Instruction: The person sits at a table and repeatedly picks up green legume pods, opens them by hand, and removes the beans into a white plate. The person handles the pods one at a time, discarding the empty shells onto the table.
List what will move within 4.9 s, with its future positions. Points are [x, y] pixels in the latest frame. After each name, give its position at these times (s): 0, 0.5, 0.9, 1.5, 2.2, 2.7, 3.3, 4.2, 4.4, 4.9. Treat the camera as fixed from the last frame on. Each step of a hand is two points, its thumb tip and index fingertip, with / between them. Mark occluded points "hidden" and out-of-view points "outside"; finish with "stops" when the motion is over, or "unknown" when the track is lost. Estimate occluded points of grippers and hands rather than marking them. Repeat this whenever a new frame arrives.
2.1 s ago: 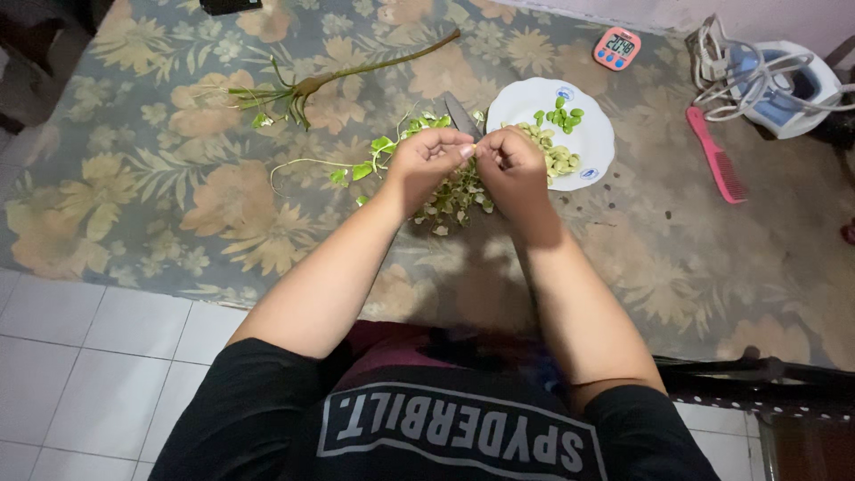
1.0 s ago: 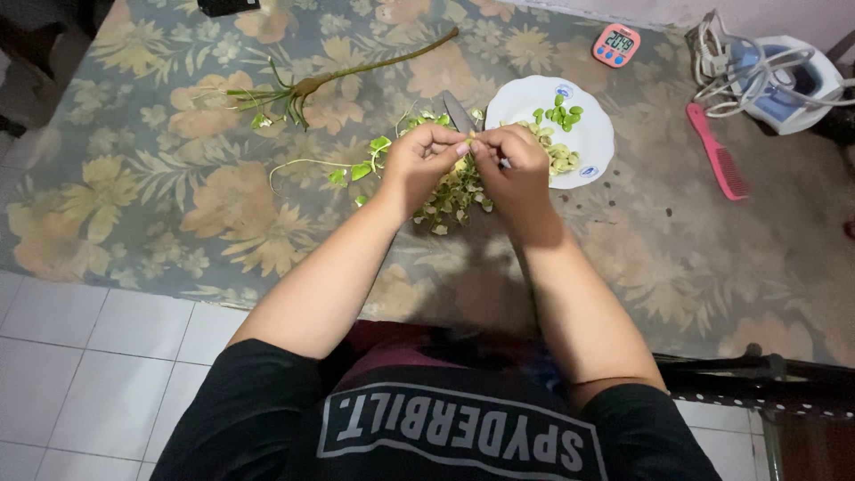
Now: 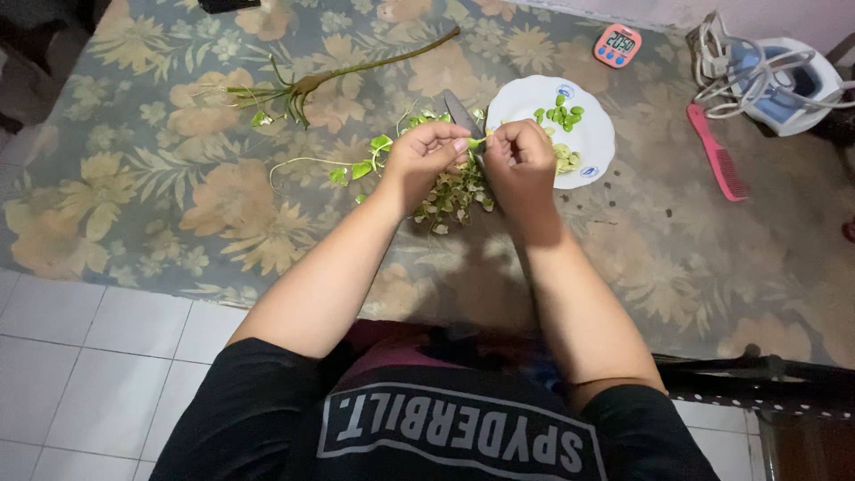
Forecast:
small green bean: [477, 142] [480, 134] [464, 149] [566, 109] hidden hidden hidden hidden hidden hidden
small green bean: hidden hidden hidden hidden hidden hidden [547, 134] [471, 140] [472, 143] [473, 149]
left hand: [459, 144]/[464, 136] [446, 130]/[448, 119] [430, 114]/[430, 104] [452, 139]/[456, 134] [451, 130]/[453, 132] [437, 122]/[443, 121] [448, 129]/[448, 133] [462, 149]/[468, 136] [466, 152]/[474, 137] [469, 155]/[468, 149]
right hand: [489, 138]/[496, 141] [483, 141]/[486, 144] [461, 148]/[475, 150] [572, 109]/[571, 108] [589, 117]/[598, 126] [508, 136]/[515, 125] [551, 128]/[556, 130] [476, 149]/[477, 145] [475, 152]/[477, 147] [480, 152]/[483, 150]

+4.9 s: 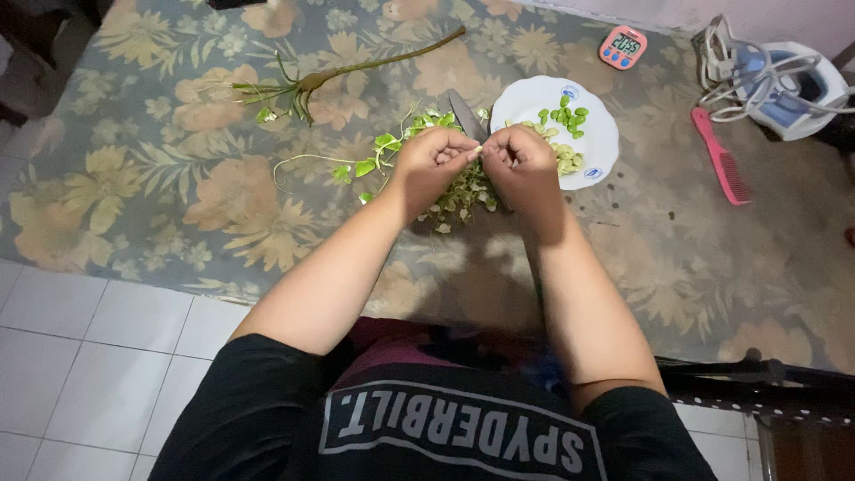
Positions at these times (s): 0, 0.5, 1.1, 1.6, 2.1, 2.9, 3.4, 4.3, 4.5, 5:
right hand: [487, 151]/[489, 150] [485, 152]/[487, 154] [486, 149]/[484, 150] [497, 153]/[497, 165] [477, 149]/[479, 145] stops

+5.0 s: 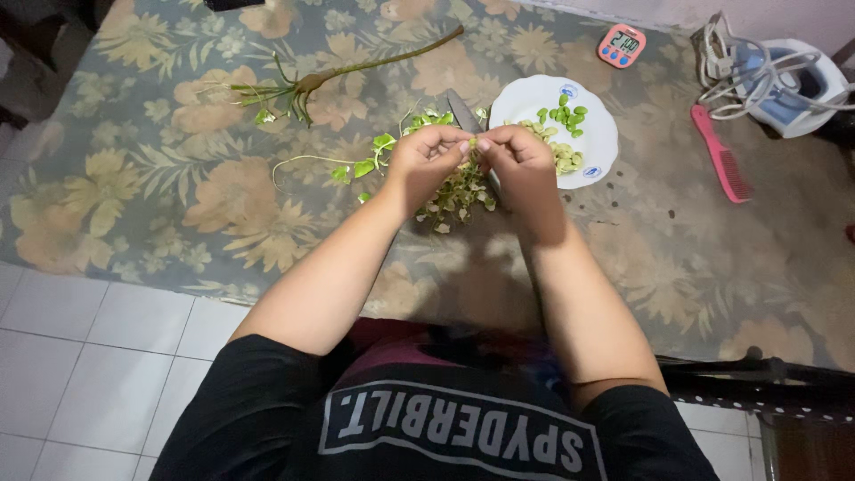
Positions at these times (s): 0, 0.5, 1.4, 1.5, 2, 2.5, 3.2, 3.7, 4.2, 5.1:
small green bean: [473, 142] [473, 141] [484, 139] [484, 141] [464, 157] [470, 146] hidden hidden hidden hidden
pale green unpeeled bean: hidden hidden hidden hidden hidden hidden hidden hidden [566, 144] [462, 131]
left hand: [467, 148]/[470, 139] [464, 146]/[469, 137] [450, 131]/[456, 120] [447, 130]/[452, 117] [438, 122]/[442, 109] [444, 129]/[447, 115] [461, 142]/[464, 133] [457, 139]/[461, 133] [460, 138]/[463, 135] [457, 135]/[459, 126]
right hand: [484, 146]/[481, 144] [478, 149]/[479, 150] [491, 140]/[490, 142] [491, 140]/[491, 141] [461, 158]/[476, 156] [474, 149]/[471, 145] [614, 107]/[618, 107] [602, 112]/[604, 109] [568, 145]/[572, 152] [503, 135]/[500, 129]

